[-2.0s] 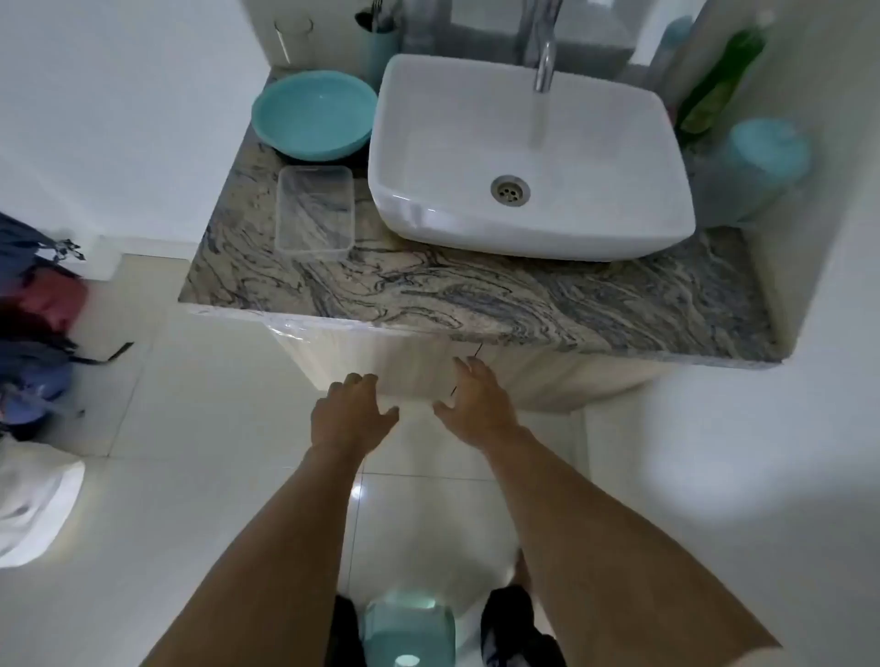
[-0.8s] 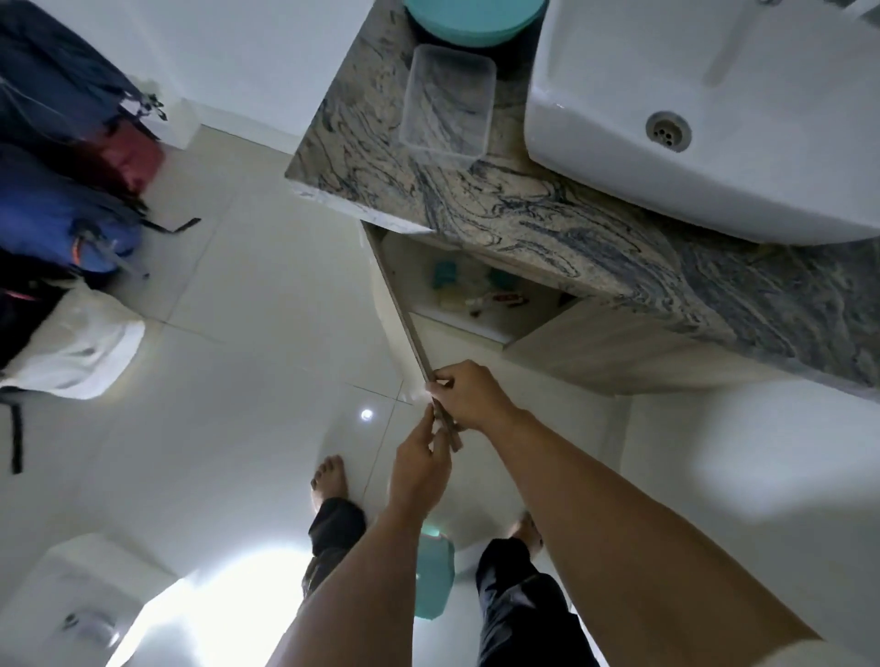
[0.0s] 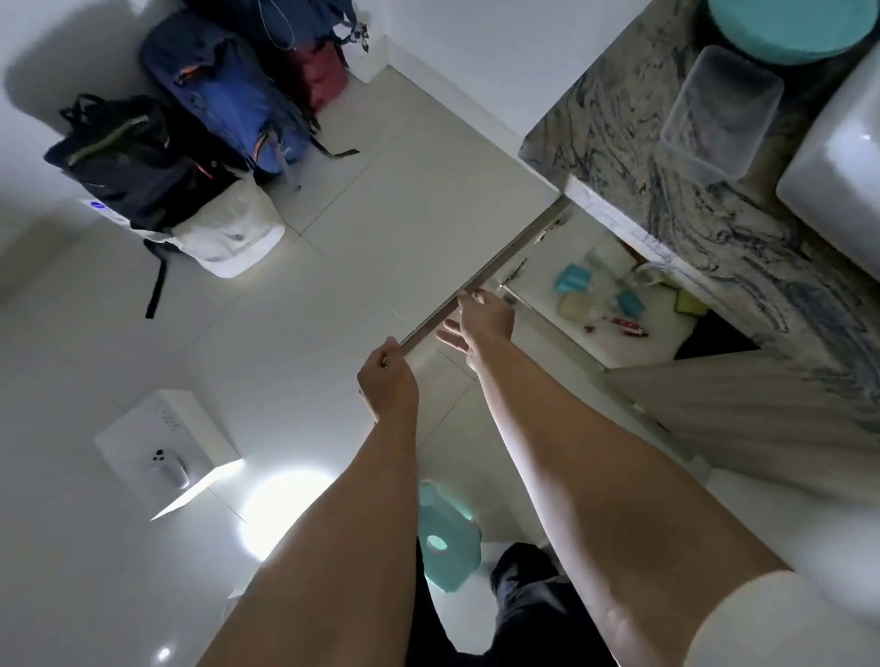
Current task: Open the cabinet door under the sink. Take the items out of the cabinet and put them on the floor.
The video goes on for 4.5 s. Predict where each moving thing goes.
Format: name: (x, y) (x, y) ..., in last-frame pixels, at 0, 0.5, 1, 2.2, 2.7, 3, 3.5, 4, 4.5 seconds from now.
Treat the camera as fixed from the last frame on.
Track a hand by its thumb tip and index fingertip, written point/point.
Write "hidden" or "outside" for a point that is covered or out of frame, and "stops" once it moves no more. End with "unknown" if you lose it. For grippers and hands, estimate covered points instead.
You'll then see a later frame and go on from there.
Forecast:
wooden cabinet door: (474, 289) (472, 282) (449, 289) stops
wooden cabinet door: (749, 419) (749, 419) (749, 419) (711, 487) (735, 505) (733, 517) (753, 554) stops
left hand: (393, 345)/(401, 373) (370, 337)/(379, 350) (673, 373)/(658, 369) (805, 601)/(803, 602) outside outside (820, 591)/(790, 544) (719, 429)/(708, 395) (638, 370)/(640, 350)
right hand: (458, 299)/(470, 294) (454, 286)/(463, 288) (710, 385)/(713, 387) (795, 597)/(748, 580) outside outside outside/(799, 666) (782, 496)/(759, 495) (669, 379)/(675, 378)

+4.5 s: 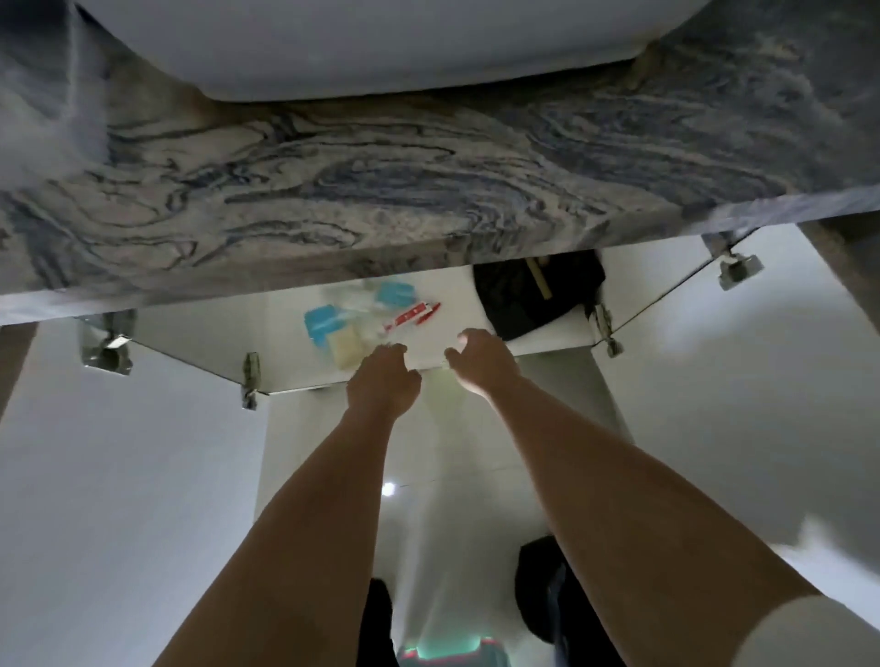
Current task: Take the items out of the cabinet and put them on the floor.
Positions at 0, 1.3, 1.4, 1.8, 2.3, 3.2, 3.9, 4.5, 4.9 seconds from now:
red and white toothpaste tube: (407, 316) (422, 316) (425, 312) (434, 317) (437, 348) (350, 484) outside outside outside
red toothbrush: (428, 315) (444, 308) (446, 311) (454, 334) (450, 343) (425, 393) outside outside hidden
left hand: (414, 370)/(403, 346) (410, 334)/(401, 325) (414, 330)/(407, 320) (422, 343)/(423, 341) (439, 375)/(438, 369) (368, 584)/(359, 573) outside outside outside
right hand: (448, 349)/(461, 337) (438, 338)/(444, 325) (447, 339)/(454, 325) (460, 358)/(465, 357) (455, 369)/(457, 372) (454, 442)/(461, 474) outside outside outside

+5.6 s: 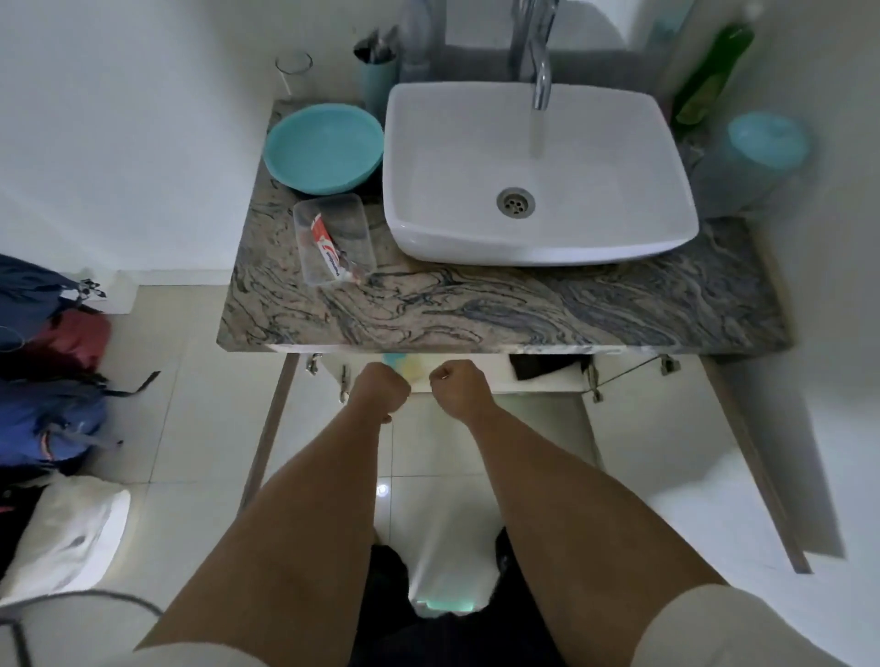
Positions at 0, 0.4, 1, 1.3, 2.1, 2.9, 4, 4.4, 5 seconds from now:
large amber pump bottle: (423, 300) (423, 300) (423, 300) (423, 300) (423, 300) (423, 300) (426, 287) (431, 287) (410, 382)
left hand: (402, 389)/(402, 395) (449, 397)/(447, 389) (449, 396)/(445, 385) (453, 410)/(447, 397) (438, 393)/(433, 380) (425, 325)/(421, 312) (427, 301)/(416, 279) (441, 299)/(423, 279) (428, 397)/(398, 372)
right hand: (437, 381)/(431, 389) (461, 387)/(467, 380) (462, 384)/(468, 368) (464, 401)/(470, 383) (463, 378)/(467, 362) (442, 323)/(450, 306) (418, 292)/(436, 266) (422, 291)/(441, 263) (398, 403)/(416, 364)

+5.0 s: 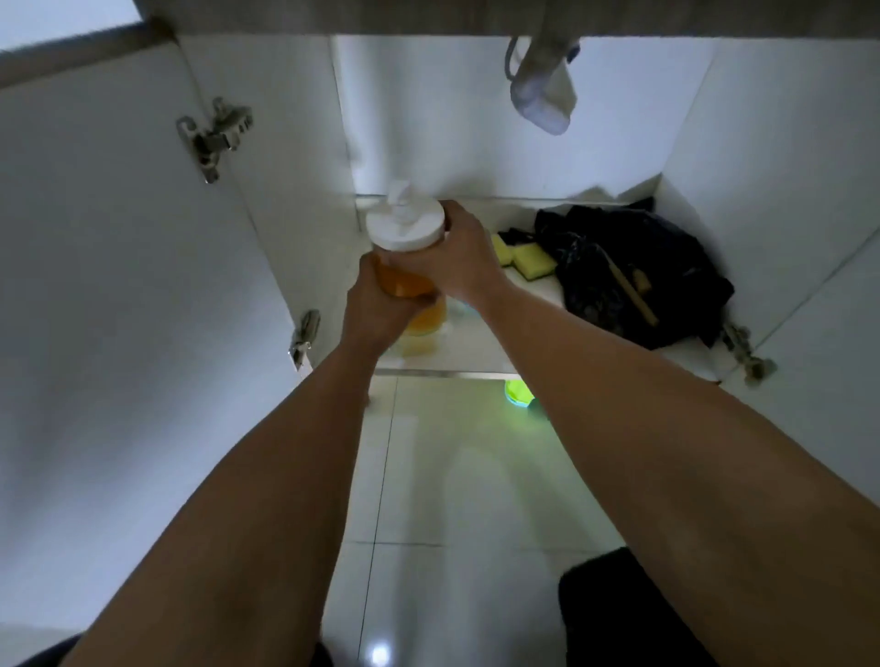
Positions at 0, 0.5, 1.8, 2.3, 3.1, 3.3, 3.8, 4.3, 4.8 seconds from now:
large amber pump bottle: (408, 264) (374, 426) (360, 423) stops
white square pump bottle: (427, 272) (427, 272) (427, 272) (427, 272) (436, 249) (450, 253) (414, 344) (372, 471) (357, 484)
left hand: (442, 296)/(388, 257) (396, 453)/(360, 425) (405, 397)/(390, 381) (418, 290)/(403, 276) (425, 271)/(422, 236) (446, 280)/(438, 236) (429, 380)/(395, 342) (386, 498)/(364, 465) (373, 497)/(341, 480)
right hand: (377, 256)/(420, 212) (352, 439)/(381, 391) (443, 362)/(450, 337) (461, 294)/(464, 277) (439, 265)/(449, 231) (444, 267)/(448, 224) (417, 360)/(440, 299) (358, 493)/(378, 447) (342, 493)/(365, 454)

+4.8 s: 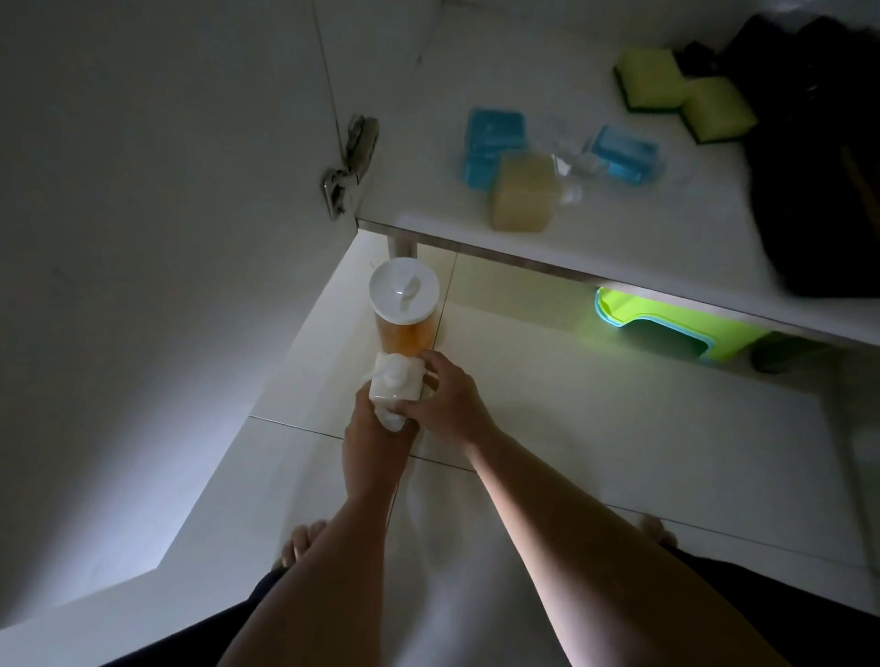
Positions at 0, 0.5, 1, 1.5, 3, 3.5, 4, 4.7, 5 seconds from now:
white square pump bottle: (396, 386) (383, 371) stops
small clear pump bottle: (561, 144) (561, 144) (561, 144) (561, 144) (697, 97) (488, 360) (462, 346) stops
small blue pump bottle: (626, 154) (626, 154) (626, 154) (626, 154) (698, 175) (560, 378) (506, 358) (493, 355) (493, 355)
left hand: (418, 412)/(378, 381) (408, 404)/(368, 385) (499, 351)/(473, 323) (606, 159)/(587, 125) (686, 145)/(677, 75) (513, 390)/(477, 356) (481, 355)/(446, 344) (482, 389)/(452, 362) (518, 311)/(505, 288)
right hand: (381, 406)/(413, 355) (368, 390)/(409, 355) (577, 302)/(605, 292) (700, 167)/(722, 167) (715, 185)/(758, 165) (564, 390)/(603, 373) (513, 358)/(537, 351) (531, 321)/(531, 343) (590, 288)/(591, 284)

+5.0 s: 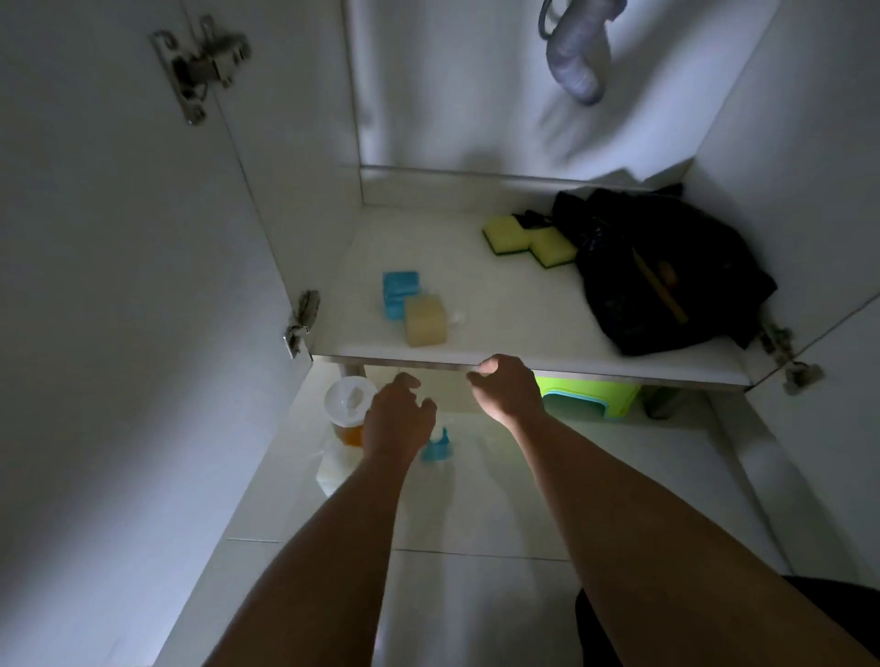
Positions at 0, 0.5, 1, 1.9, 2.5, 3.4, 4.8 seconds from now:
blue square pump bottle: (400, 292) (404, 285) (398, 281) (400, 376) (391, 500) (385, 483) (421, 463)
pale yellow pump bottle: (426, 319) (421, 314) (426, 299) (470, 404) (436, 490) (424, 482) (442, 464)
left hand: (426, 399)/(417, 384) (389, 307)/(394, 268) (396, 287)/(397, 257) (427, 388)/(379, 364) (412, 512)/(370, 499) (405, 506)/(364, 502) (516, 282)/(506, 257)
right hand: (472, 374)/(477, 372) (411, 290)/(428, 325) (409, 272)/(436, 285) (455, 407)/(480, 393) (429, 518)/(438, 470) (429, 514)/(443, 455) (553, 273)/(561, 259)

